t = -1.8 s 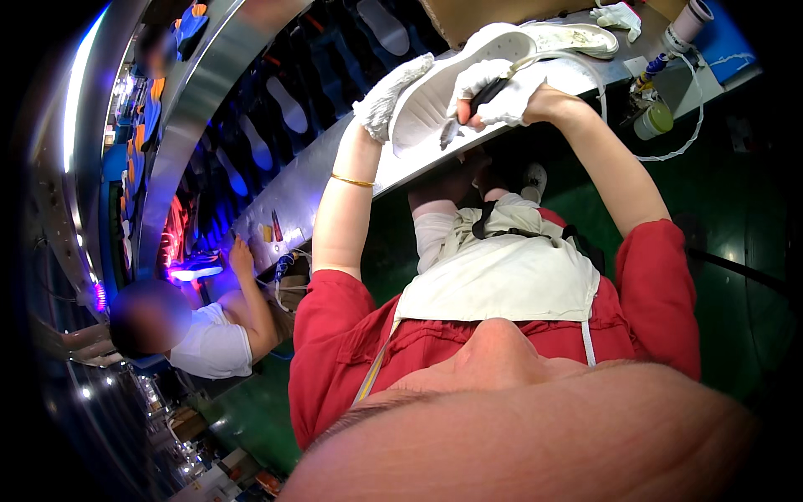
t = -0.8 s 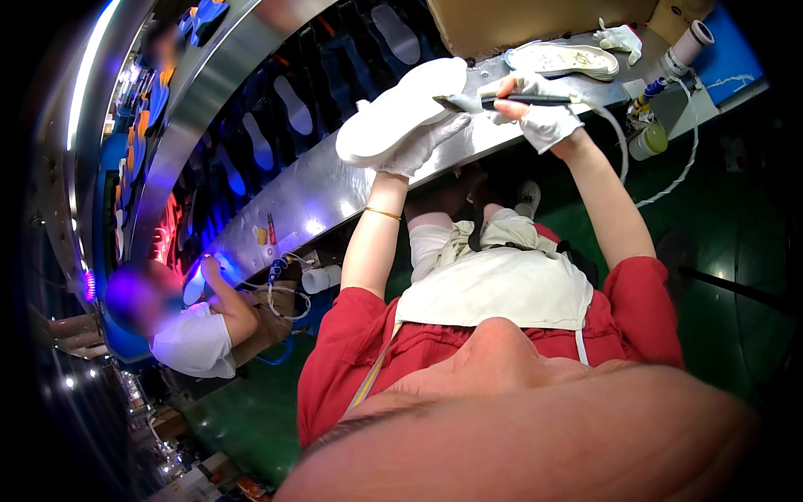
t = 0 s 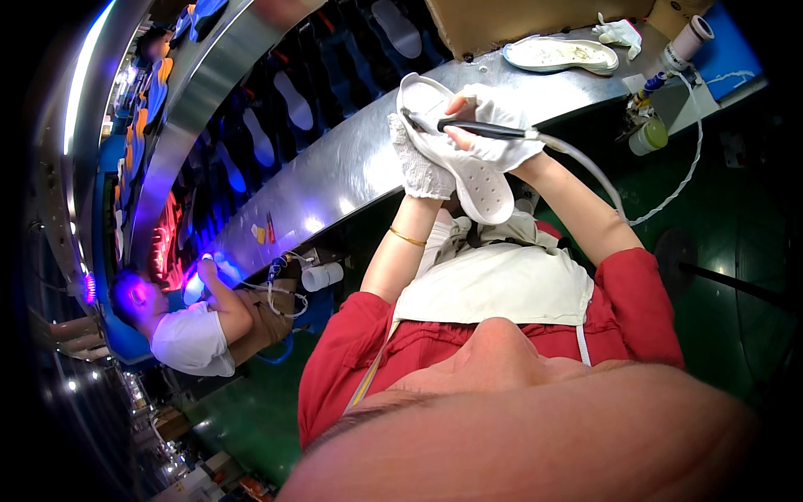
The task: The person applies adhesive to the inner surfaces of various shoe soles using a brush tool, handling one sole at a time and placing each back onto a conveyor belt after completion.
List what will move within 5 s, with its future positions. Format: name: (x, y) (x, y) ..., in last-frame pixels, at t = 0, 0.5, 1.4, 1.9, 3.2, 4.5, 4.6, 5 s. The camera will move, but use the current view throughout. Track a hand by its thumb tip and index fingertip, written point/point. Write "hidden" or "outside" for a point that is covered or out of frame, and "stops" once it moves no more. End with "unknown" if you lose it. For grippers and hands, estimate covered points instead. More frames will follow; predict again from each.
black-handled glue brush with hose: (467, 127) (478, 174) (482, 165) (476, 146) (487, 113) (465, 167) (469, 165) (472, 141)
white shoe sole: (454, 148) (444, 163) (377, 105) (362, 91) (407, 96) (426, 138) (418, 135) (412, 122)
left hand: (390, 120)/(430, 96) (381, 127)/(433, 108) (335, 132)/(413, 77) (312, 141)/(399, 68) (354, 65)/(413, 57) (363, 112)/(403, 89) (356, 113)/(396, 88) (340, 120)/(397, 84)
right hand: (453, 124)/(456, 106) (472, 178)/(473, 169) (466, 170)/(465, 164) (473, 148)/(465, 149) (473, 131)/(468, 124) (452, 167)/(451, 155) (452, 170)/(451, 157) (454, 149)/(452, 140)

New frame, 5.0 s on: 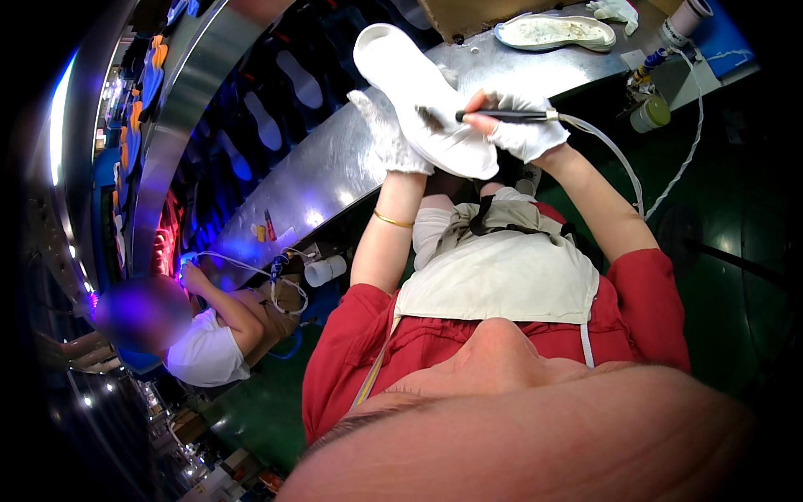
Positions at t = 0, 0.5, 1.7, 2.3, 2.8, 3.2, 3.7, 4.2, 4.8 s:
black-handled glue brush with hose: (489, 115) (483, 118) (465, 121) (490, 88) (516, 8) (498, 104) (581, 71) (531, 71) (525, 79)
white shoe sole: (424, 100) (407, 70) (426, 63) (448, 84) (445, 83) (412, 71) outside hidden hidden
blue and orange shoe sole: hidden hidden hidden hidden outside outside outside outside (152, 168)
left hand: (350, 102)/(406, 63) (368, 96)/(400, 54) (376, 50)/(417, 46) (417, 55)/(444, 61) (389, 78)/(455, 69) (360, 82)/(413, 63) outside outside (77, 212)/(96, 170)
right hand: (471, 125)/(469, 116) (463, 128)/(462, 120) (458, 137)/(452, 125) (488, 116)/(479, 106) (494, 13)/(493, 4) (476, 126)/(471, 110) (554, 71)/(566, 60) (516, 82)/(521, 64) (508, 86)/(511, 71)

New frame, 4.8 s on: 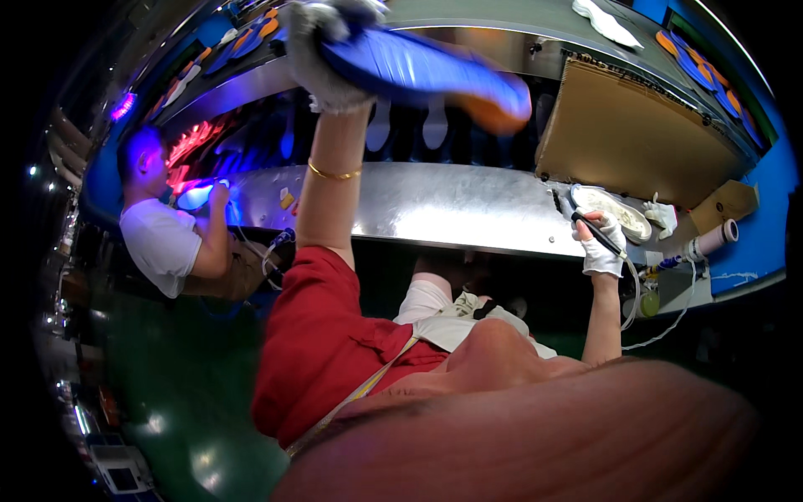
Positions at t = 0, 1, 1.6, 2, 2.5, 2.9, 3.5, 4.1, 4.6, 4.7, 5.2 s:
black-handled glue brush with hose: (590, 227) (521, 210) (512, 260) (525, 266) (529, 240) (531, 235) (525, 236) (535, 219) (547, 214) (560, 208) (553, 218)
blue and orange shoe sole: (424, 75) (502, 240) (486, 242) (492, 235) (473, 173) (467, 150) (515, 167) (514, 175) (497, 163) (486, 142) (502, 237)
left hand: (298, 8)/(349, 11) (463, 195)/(501, 192) (454, 191)/(491, 203) (461, 216)/(504, 236) (449, 173)/(494, 159) (416, 168)/(495, 144) (473, 152)/(517, 165) (515, 151)/(528, 170) (483, 138)/(503, 158) (435, 117)/(473, 122) (473, 196)/(515, 203)
right hand: (577, 225)/(584, 217) (509, 210)/(515, 201) (504, 256)/(507, 250) (512, 268)/(516, 266) (513, 242)/(516, 232) (519, 236)/(520, 231) (515, 247)/(515, 240) (524, 230)/(525, 223) (535, 224)/(540, 220) (548, 212)/(552, 207) (538, 212)/(545, 208)

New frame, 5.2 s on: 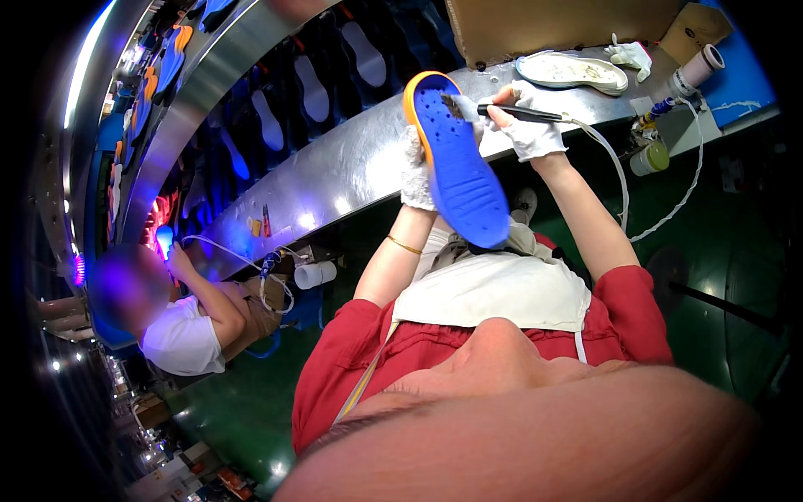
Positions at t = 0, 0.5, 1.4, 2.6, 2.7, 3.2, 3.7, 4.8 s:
black-handled glue brush with hose: (504, 110) (495, 130) (487, 154) (469, 160) (478, 141) (479, 170) (465, 148) (466, 164)
blue and orange shoe sole: (455, 158) (463, 158) (427, 134) (401, 89) (402, 93) (396, 89) (455, 94) (421, 82)
left hand: (403, 131)/(456, 112) (405, 121)/(449, 108) (359, 106)/(426, 87) (347, 113)/(393, 66) (343, 115)/(395, 66) (337, 99)/(399, 58) (405, 73)/(437, 81) (373, 101)/(418, 75)
right hand: (484, 111)/(490, 103) (477, 133)/(480, 122) (466, 160)/(465, 158) (451, 170)/(447, 163) (461, 151)/(457, 143) (461, 180)/(458, 174) (460, 171)/(452, 159) (446, 170)/(448, 163)

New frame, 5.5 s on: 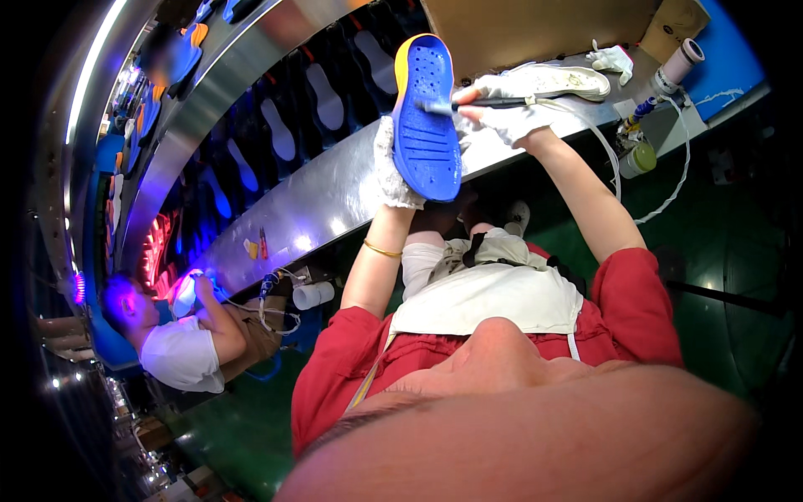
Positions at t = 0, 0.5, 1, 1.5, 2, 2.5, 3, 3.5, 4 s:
black-handled glue brush with hose: (479, 103) (496, 157) (509, 91) (538, 106) (519, 120) (494, 136) (443, 145) (454, 174) (492, 180)
blue and orange shoe sole: (427, 119) (405, 107) (378, 58) outside outside hidden hidden hidden hidden
blue and orange shoe sole: hidden hidden outside outside (185, 46) (401, 221) (443, 191) (422, 196) (445, 196)
left hand: (379, 123)/(425, 106) (369, 116)/(407, 99) (327, 73)/(391, 48) outside (120, 105)/(141, 92) (337, 160)/(399, 139) (375, 167)/(417, 135) (357, 170)/(404, 145) (411, 191)/(467, 184)
right hand: (460, 116)/(460, 107) (494, 168)/(488, 166) (498, 99)/(499, 94) (522, 118)/(526, 108) (502, 129)/(503, 118) (480, 141)/(486, 128) (423, 151)/(426, 140) (435, 187)/(431, 170) (477, 188)/(477, 182)

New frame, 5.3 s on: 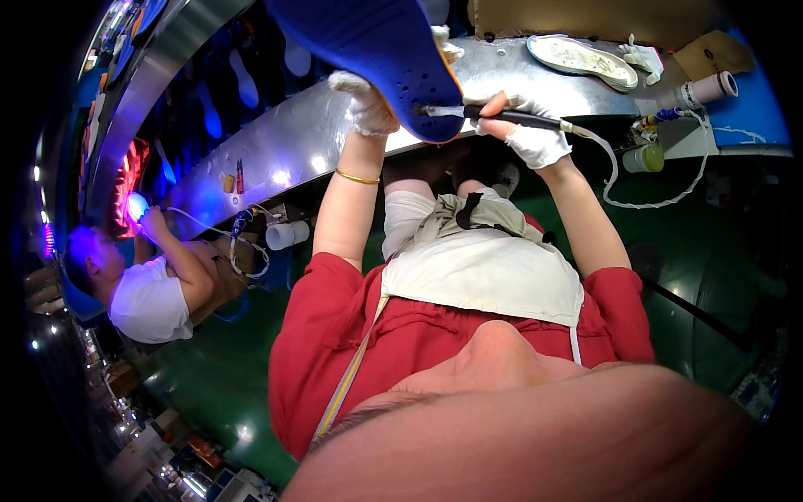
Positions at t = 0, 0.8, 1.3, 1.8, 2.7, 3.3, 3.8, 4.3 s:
black-handled glue brush with hose: (497, 114) (491, 101) (514, 84) (516, 78) (486, 148) (511, 102) (472, 145) (492, 116)
blue and orange shoe sole: (376, 53) (438, 65) (412, 40) (449, 118) (427, 106) (437, 81) (410, 54) (404, 52)
left hand: (320, 95)/(426, 28) (431, 23)/(456, 39) (383, 20)/(423, 23) (411, 99)/(458, 85) (373, 83)/(416, 65) (368, 94)/(428, 67) (356, 74)/(413, 34) (342, 66)/(412, 23)
right hand: (482, 126)/(482, 118) (484, 120)/(478, 109) (504, 99)/(505, 89) (495, 78)/(502, 71) (468, 151)/(467, 141) (489, 105)/(490, 99) (459, 147)/(462, 140) (471, 126)/(473, 119)

